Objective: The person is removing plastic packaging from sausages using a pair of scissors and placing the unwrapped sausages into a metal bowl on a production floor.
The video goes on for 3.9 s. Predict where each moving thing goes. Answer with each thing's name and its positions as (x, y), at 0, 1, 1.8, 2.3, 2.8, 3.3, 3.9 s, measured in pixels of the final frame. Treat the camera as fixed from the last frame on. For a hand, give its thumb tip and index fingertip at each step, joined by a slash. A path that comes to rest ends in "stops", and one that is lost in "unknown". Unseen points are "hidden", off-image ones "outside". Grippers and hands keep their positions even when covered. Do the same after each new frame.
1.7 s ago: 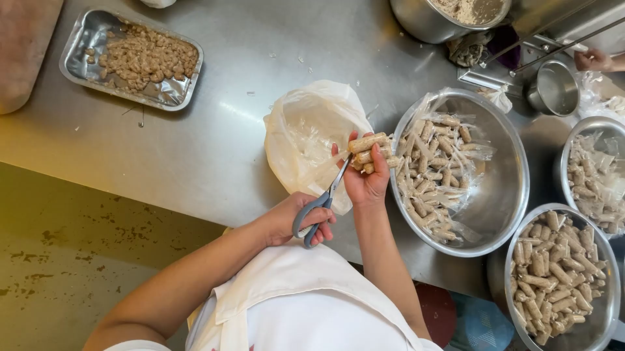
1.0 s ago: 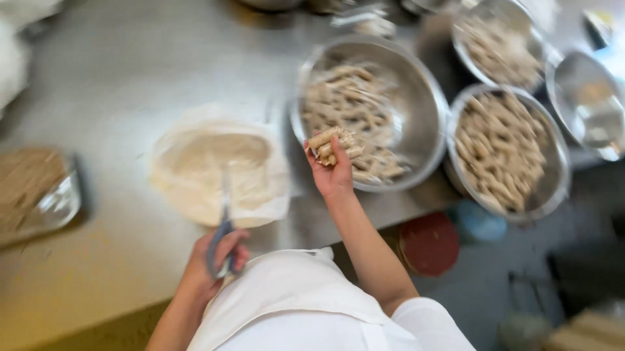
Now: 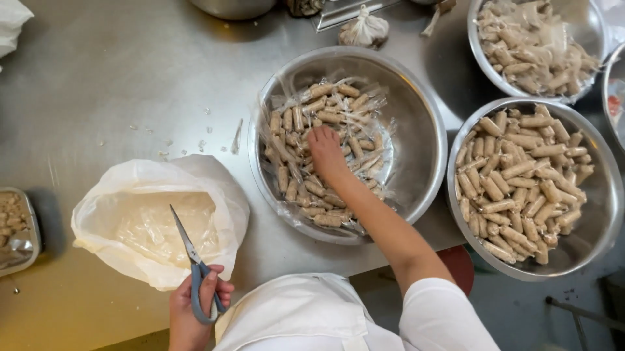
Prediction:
blue-handled scissors: (197, 265) (215, 250) (211, 256) (211, 266) (197, 284) (161, 305) (149, 313)
bunch of small sausages: hidden (334, 142) (377, 126) (354, 141) (240, 202) (203, 228) (199, 225)
left hand: (212, 273)/(222, 271) (233, 257)/(236, 253) (228, 264)/(230, 260) (228, 279)/(229, 272) (205, 312)/(200, 299) (165, 333)/(161, 326) (153, 344)/(154, 345)
right hand: (327, 156)/(311, 139) (338, 157)/(333, 137) (364, 137)/(368, 125) (347, 157)/(361, 142) (236, 231)/(235, 203) (208, 255)/(199, 227) (206, 245)/(202, 221)

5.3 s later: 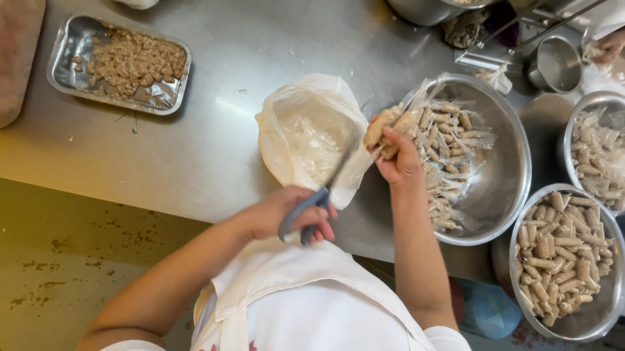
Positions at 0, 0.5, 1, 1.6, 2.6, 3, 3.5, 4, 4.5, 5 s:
blue-handled scissors: (323, 193) (339, 199) (333, 196) (325, 189) (306, 187) (294, 188) (268, 154) (343, 156) (352, 172) (366, 172)
bunch of small sausages: (391, 129) (391, 126) (385, 133) (375, 138) (360, 143) (355, 160) (435, 169) hidden hidden hidden
left hand: (331, 214)/(332, 220) (346, 222)/(339, 231) (341, 218)/(336, 226) (330, 207)/(327, 215) (310, 207)/(311, 217) (295, 204)/(292, 216) (280, 172)/(285, 179) (348, 171)/(346, 175) (362, 184)/(359, 188) (375, 185)/(373, 188)
right hand: (383, 129)/(385, 118) (392, 120)/(391, 110) (382, 128)/(383, 117) (376, 131)/(374, 120) (359, 135)/(364, 129) (347, 153)/(350, 152) (430, 176)/(429, 165) outside (493, 142)/(502, 133) (438, 135)/(440, 120)

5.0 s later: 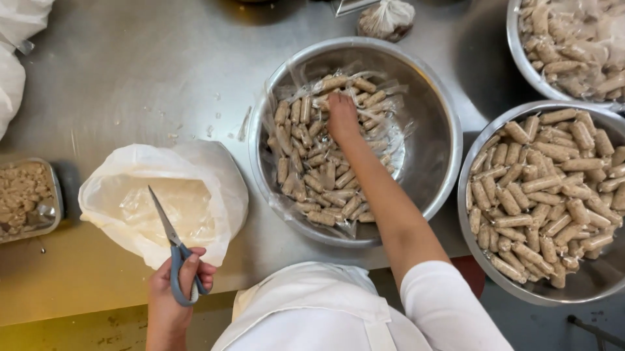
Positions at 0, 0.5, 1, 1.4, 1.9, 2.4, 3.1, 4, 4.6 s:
blue-handled scissors: (178, 247) (180, 250) (191, 239) (190, 240) (207, 244) (209, 244) (133, 287) (129, 295) (128, 295)
bunch of small sausages: hidden (333, 106) (328, 137) (332, 115) (335, 117) (331, 120) (181, 227) (192, 226) (194, 220)
left hand: (194, 256)/(204, 254) (198, 262)/(207, 259) (209, 252)/(216, 247) (208, 253)/(215, 248) (222, 258)/(226, 253) (222, 260)/(224, 255) (133, 320)/(135, 306) (127, 324)/(134, 319) (126, 323)/(134, 323)
right hand: (339, 117)/(330, 101) (337, 119)/(345, 98) (326, 156)/(340, 130) (334, 132)/(341, 101) (334, 124)/(337, 108) (318, 122)/(327, 120) (167, 250)/(173, 224) (203, 237)/(193, 220) (211, 217)/(199, 219)

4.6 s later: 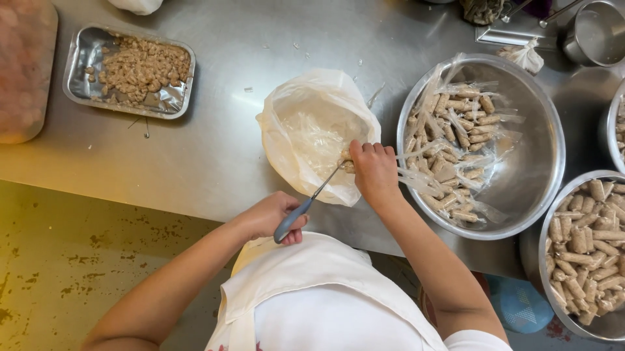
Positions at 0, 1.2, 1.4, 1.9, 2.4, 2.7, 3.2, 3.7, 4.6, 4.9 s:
blue-handled scissors: (311, 200) (360, 123) (365, 157) (316, 191) (307, 200) (306, 201) (307, 194) (333, 209) (337, 194) (330, 191)
bunch of small sausages: (349, 160) (344, 175) (362, 173) (363, 157) (349, 167) (352, 166) (352, 163) (393, 123) (379, 134) (378, 136)
left hand: (307, 223)/(305, 227) (352, 151)/(356, 118) (346, 176)/(366, 146) (315, 220)/(305, 213) (304, 227)/(302, 225) (300, 229)/(294, 226) (306, 219)/(305, 220) (333, 235)/(338, 242) (341, 218)/(340, 225) (334, 210)/(333, 219)
right hand: (363, 163)/(360, 160) (348, 186)/(332, 157) (362, 166)/(367, 165) (363, 166)/(358, 141) (356, 176)/(349, 156) (359, 174)/(353, 155) (357, 176)/(346, 158) (389, 118)/(382, 108) (385, 126)/(381, 116) (380, 132)/(380, 119)

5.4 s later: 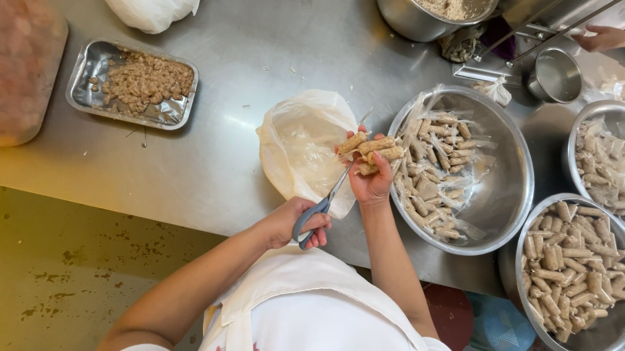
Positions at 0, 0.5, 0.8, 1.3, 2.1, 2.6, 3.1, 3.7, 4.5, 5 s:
blue-handled scissors: (327, 201) (324, 195) (323, 192) (319, 193) (323, 175) (401, 188) (375, 188) (390, 188) (390, 193) (387, 199)
bunch of small sausages: (372, 152) (377, 149) (380, 149) (381, 154) (568, 296) hidden hidden hidden hidden hidden
bunch of small sausages: hidden hidden hidden hidden hidden hidden hidden (457, 165) (500, 127) (454, 156)
left hand: (329, 220)/(329, 227) (327, 213)/(328, 222) (327, 207)/(332, 217) (323, 210)/(329, 218) (324, 189)/(325, 196) (408, 203)/(405, 208) (386, 199)/(382, 204) (401, 202)/(396, 204) (403, 205)/(397, 205) (399, 213)/(393, 212)
right hand: (375, 152)/(378, 139) (379, 148)/(382, 137) (384, 148)/(389, 137) (384, 154)/(393, 144) (565, 280)/(560, 313) (474, 169)/(471, 169) (474, 135)/(473, 128) (468, 170)/(457, 157) (485, 135)/(498, 122) (447, 161)/(457, 153)

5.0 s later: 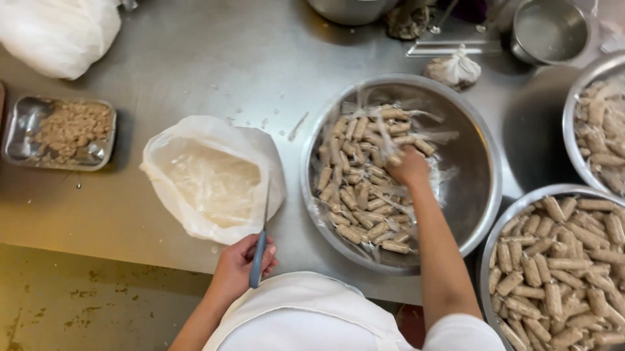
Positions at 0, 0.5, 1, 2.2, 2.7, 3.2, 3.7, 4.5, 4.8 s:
blue-handled scissors: (263, 234) (225, 248) (139, 247) (159, 254) (165, 248) (170, 249) (169, 252) (159, 263) (179, 253)
bunch of small sausages: (396, 159) (304, 194) (224, 206) (224, 214) (211, 218) (231, 207) (229, 224) (241, 166) (245, 168)
left hand: (274, 250)/(275, 246) (214, 279)/(217, 266) (125, 274)/(134, 269) (145, 287)/(148, 282) (153, 277)/(158, 275) (159, 279)/(159, 276) (162, 275)/(164, 278) (151, 291)/(163, 299) (179, 278)/(183, 287)
right hand: (387, 165)/(402, 154) (292, 218)/(298, 172) (217, 233)/(215, 188) (219, 236)/(222, 205) (214, 243)/(213, 197) (236, 226)/(241, 185) (240, 234)/(238, 208) (229, 161)/(236, 151) (236, 165)/(241, 148)

